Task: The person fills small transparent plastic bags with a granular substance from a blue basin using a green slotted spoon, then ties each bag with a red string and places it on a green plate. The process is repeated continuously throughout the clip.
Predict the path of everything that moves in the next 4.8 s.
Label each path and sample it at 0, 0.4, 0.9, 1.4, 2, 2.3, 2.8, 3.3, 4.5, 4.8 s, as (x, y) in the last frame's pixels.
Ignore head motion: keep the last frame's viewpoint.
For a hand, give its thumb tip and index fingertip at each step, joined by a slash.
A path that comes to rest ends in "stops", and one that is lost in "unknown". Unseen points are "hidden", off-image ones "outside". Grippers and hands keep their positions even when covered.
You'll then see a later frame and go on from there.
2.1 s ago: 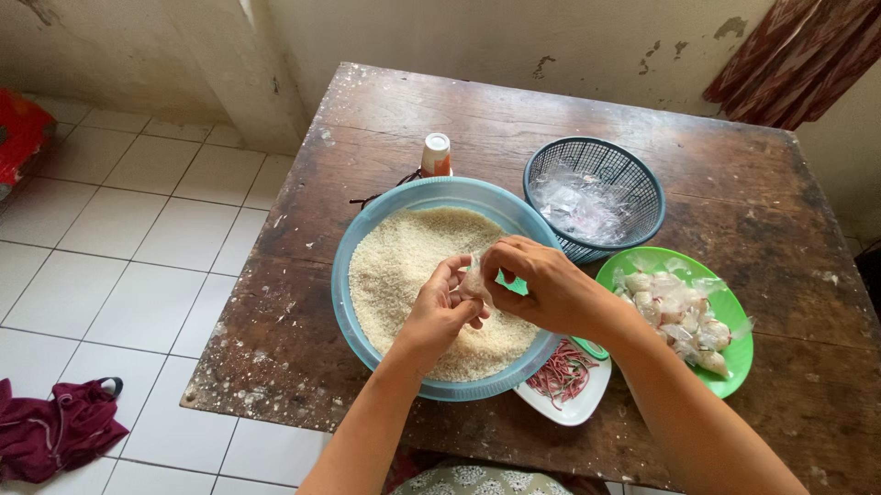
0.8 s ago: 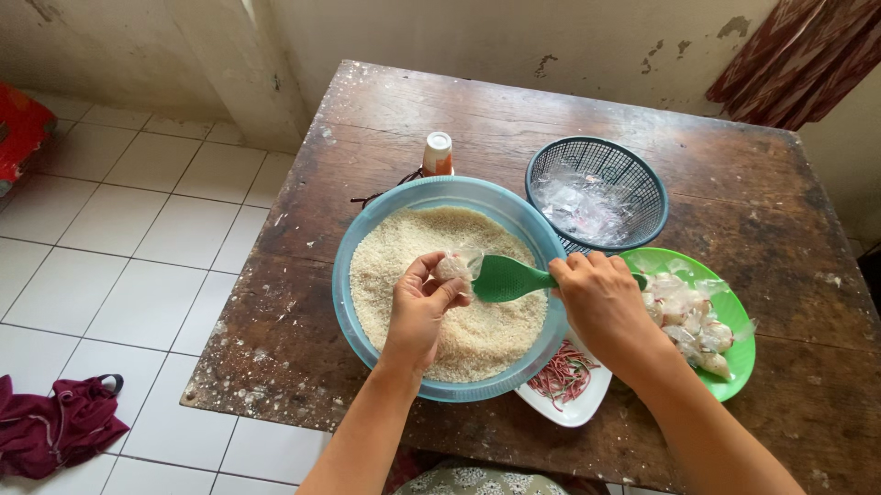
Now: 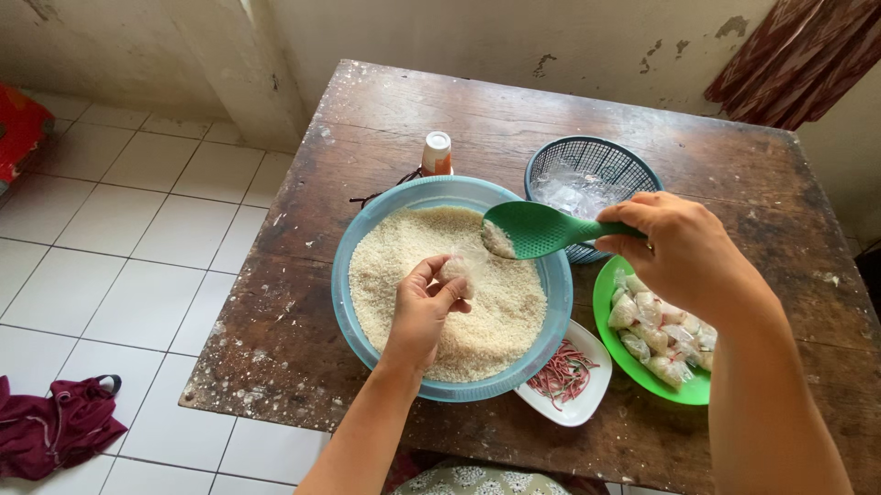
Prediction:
green slotted spoon: (567, 230) (563, 219) (555, 220) (529, 299) (513, 277) (502, 263) stops
small clear plastic bag: (456, 276) (459, 276) (461, 275) (468, 276) (470, 292) (476, 283) (474, 286) (478, 289) (474, 283) (476, 261)
left hand: (467, 279)/(462, 259) (467, 278)/(461, 257) (469, 279)/(463, 257) (471, 279)/(471, 261) (501, 300)/(494, 273) (492, 297)/(497, 283) (494, 295)/(498, 278) (500, 304)/(497, 284) (499, 280)/(501, 287) (481, 248)/(486, 241)
right hand: (600, 246)/(600, 232) (585, 233)/(588, 215) (578, 238)/(580, 211) (531, 314)/(547, 294) (474, 278)/(478, 268) (497, 252)/(495, 242) (486, 277)/(497, 266) (485, 272)/(491, 261) (492, 273)/(490, 262) (468, 304)/(491, 248)

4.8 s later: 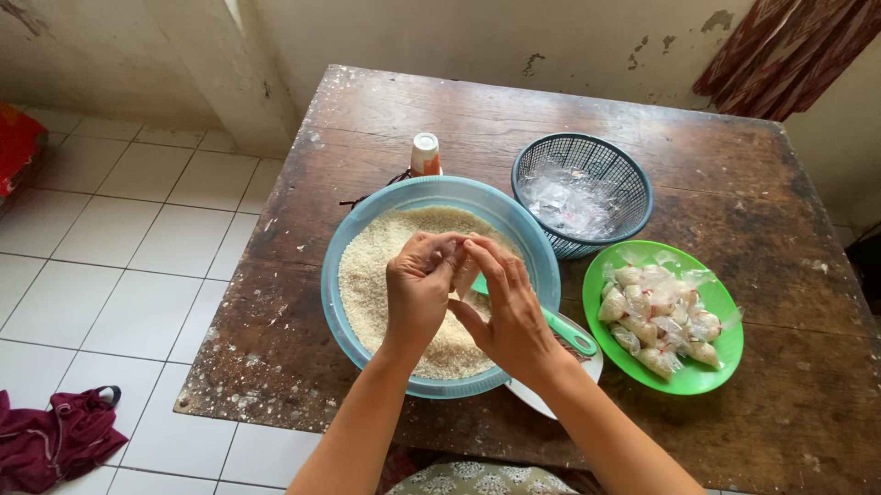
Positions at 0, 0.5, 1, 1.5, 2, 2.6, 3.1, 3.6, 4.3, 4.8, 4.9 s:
small clear plastic bag: (458, 261) (472, 275) (499, 292) (496, 282) (496, 273) (493, 269) (510, 289) (500, 301) (493, 297) (505, 312) (514, 318)
short red string: hidden hidden hidden hidden hidden hidden hidden hidden (553, 366) (610, 303) (572, 300)
left hand: (463, 248)/(468, 241) (472, 266)/(474, 262) (485, 292)/(496, 281) (479, 279)/(488, 274) (477, 279)/(481, 272) (470, 273)/(471, 273) (496, 302)/(496, 296) (486, 307)/(482, 304) (481, 304)/(476, 302) (493, 315)/(491, 305) (491, 321)/(502, 314)
right hand: (452, 303)/(470, 247) (475, 298)/(485, 252) (513, 272)/(494, 283) (514, 254)/(491, 254) (491, 286)/(484, 270) (503, 291)/(492, 247) (510, 261)/(493, 270) (556, 388)/(565, 379) (555, 366)/(558, 364) (614, 313)/(614, 309) (585, 311)/(586, 305)

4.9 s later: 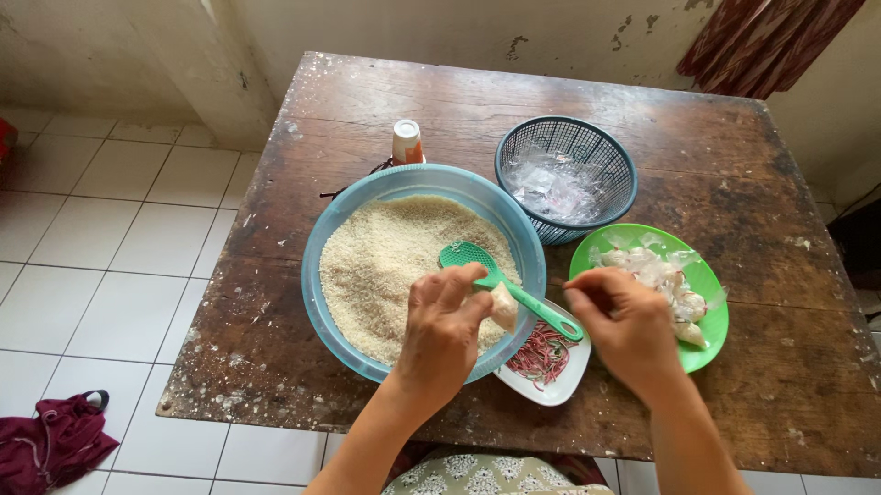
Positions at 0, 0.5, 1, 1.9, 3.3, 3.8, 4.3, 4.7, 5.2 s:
small clear plastic bag: (501, 305) (503, 326) (493, 297) (515, 288) (505, 342) (497, 328) (493, 313) (483, 309) (478, 320)
short red string: (560, 286) (501, 304) (497, 307) (495, 296) (501, 317) (490, 305) (492, 294) (483, 287) (484, 288)
left hand: (479, 308)/(489, 302) (485, 323)/(496, 304) (479, 310)/(482, 298) (492, 291)/(494, 285) (491, 324)/(494, 317) (491, 316)/(495, 310) (485, 302)/(492, 294) (478, 295)/(478, 287) (476, 288)/(477, 284)
right hand: (574, 297)/(574, 290) (509, 310)/(511, 300) (507, 310)/(513, 302) (501, 310)/(494, 307) (523, 312)/(521, 305) (505, 315)/(492, 302) (503, 295)/(499, 265) (491, 295)/(486, 275) (489, 304)/(495, 268)

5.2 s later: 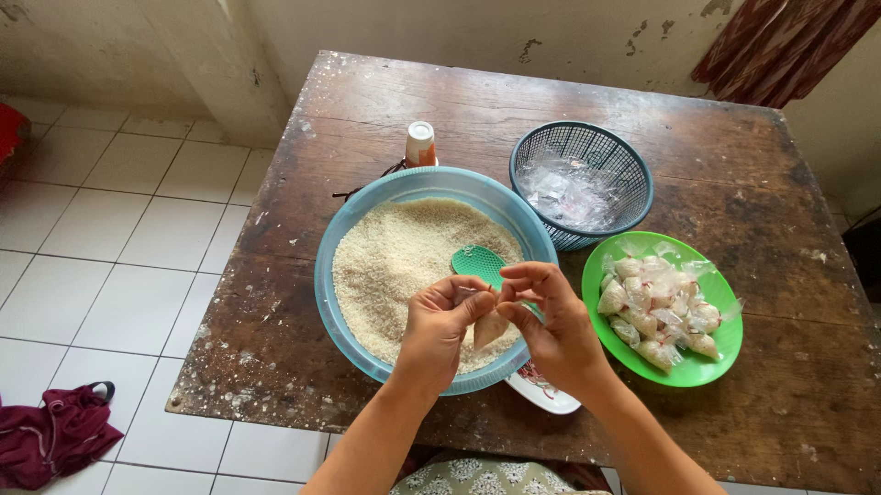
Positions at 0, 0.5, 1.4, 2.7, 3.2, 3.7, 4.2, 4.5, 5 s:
small clear plastic bag: (489, 326) (491, 338) (491, 324) (499, 329) (494, 332) (487, 327) (482, 314) (510, 307) (668, 287)
short red string: (496, 293) (503, 310) (495, 295) (501, 306) (503, 308) (494, 304) (486, 295) (500, 290) hidden
left hand: (487, 294)/(488, 289) (500, 314)/(501, 305) (490, 293)/(492, 287) (492, 299)/(493, 293) (497, 303)/(502, 299) (488, 290)/(495, 293) (476, 280)/(484, 283) (495, 284)/(499, 278) (587, 341)/(577, 287)
right hand: (500, 310)/(506, 274) (515, 313)/(540, 269) (505, 313)/(512, 303) (508, 314)/(520, 306) (506, 318)/(515, 307) (498, 318)/(499, 303) (493, 317)/(497, 300) (495, 316)/(509, 272) (645, 285)/(655, 261)

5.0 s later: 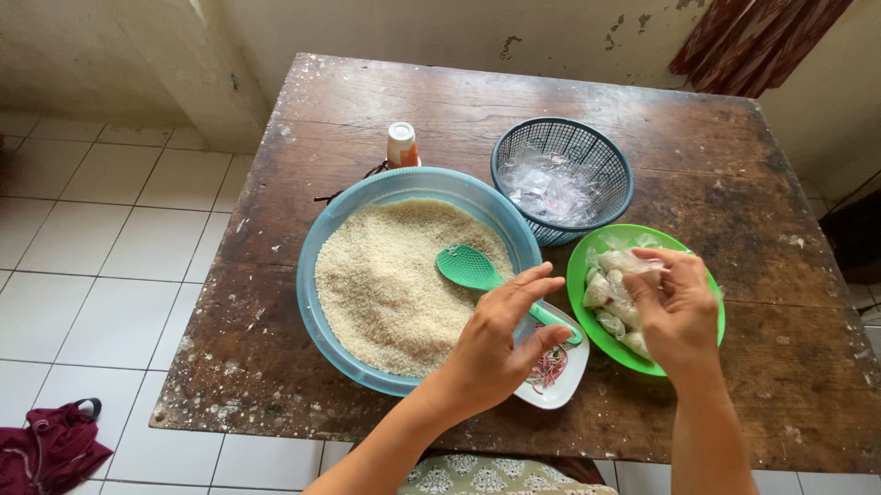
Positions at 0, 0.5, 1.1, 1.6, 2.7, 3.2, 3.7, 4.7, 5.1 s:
small clear plastic bag: (647, 279) (664, 296) (659, 288) hidden hidden hidden hidden hidden hidden
small clear plastic bag: hidden hidden hidden (553, 199) (473, 256) (477, 249) (472, 245) (475, 272) (477, 267)
left hand: (568, 337)/(557, 283) (592, 341)/(591, 288) (576, 319)/(572, 268) (477, 254)/(464, 213) (457, 246)/(476, 245) (468, 255)/(470, 249) (466, 261)/(460, 251) (467, 263)/(466, 263) (472, 266)/(474, 266)
right hand: (626, 278)/(635, 254) (670, 302)/(656, 279) (659, 291)/(662, 257) (548, 203)/(550, 185) (495, 273)/(484, 264) (468, 270)/(474, 258) (481, 266)/(494, 269) (486, 266)/(484, 257) (478, 270)/(487, 254)

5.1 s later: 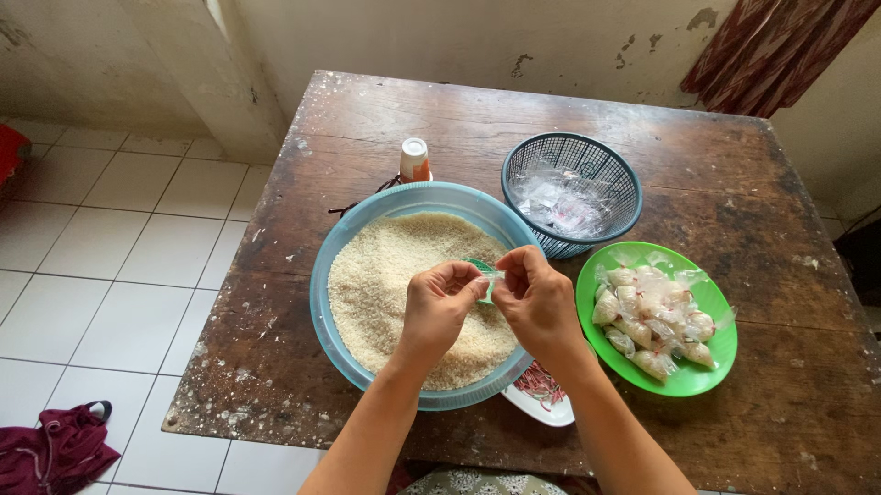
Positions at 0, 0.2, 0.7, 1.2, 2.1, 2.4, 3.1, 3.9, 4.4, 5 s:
green slotted spoon: (483, 282) (483, 282) (483, 282) (483, 282) (483, 282) (503, 294) (514, 288) (495, 248) (469, 251) (468, 224)
small clear plastic bag: (490, 281) (489, 284) (477, 279) (471, 288) (432, 290) stops
left hand: (486, 280)/(488, 280) (477, 273)/(476, 273) (470, 274)/(475, 271) (497, 328)/(483, 264) (455, 294)/(446, 282) (450, 295)/(443, 283) (450, 295)/(443, 280) (458, 301)/(451, 290) (457, 302)/(449, 292) (455, 300)/(445, 285)
right hand: (492, 284)/(501, 269) (485, 288)/(497, 271) (487, 298)/(475, 279) (484, 297)/(471, 279) (488, 310)/(500, 278) (521, 311)/(537, 296) (540, 301)/(538, 285) (538, 261)/(536, 240) (526, 263)/(524, 241) (485, 232)/(489, 219)

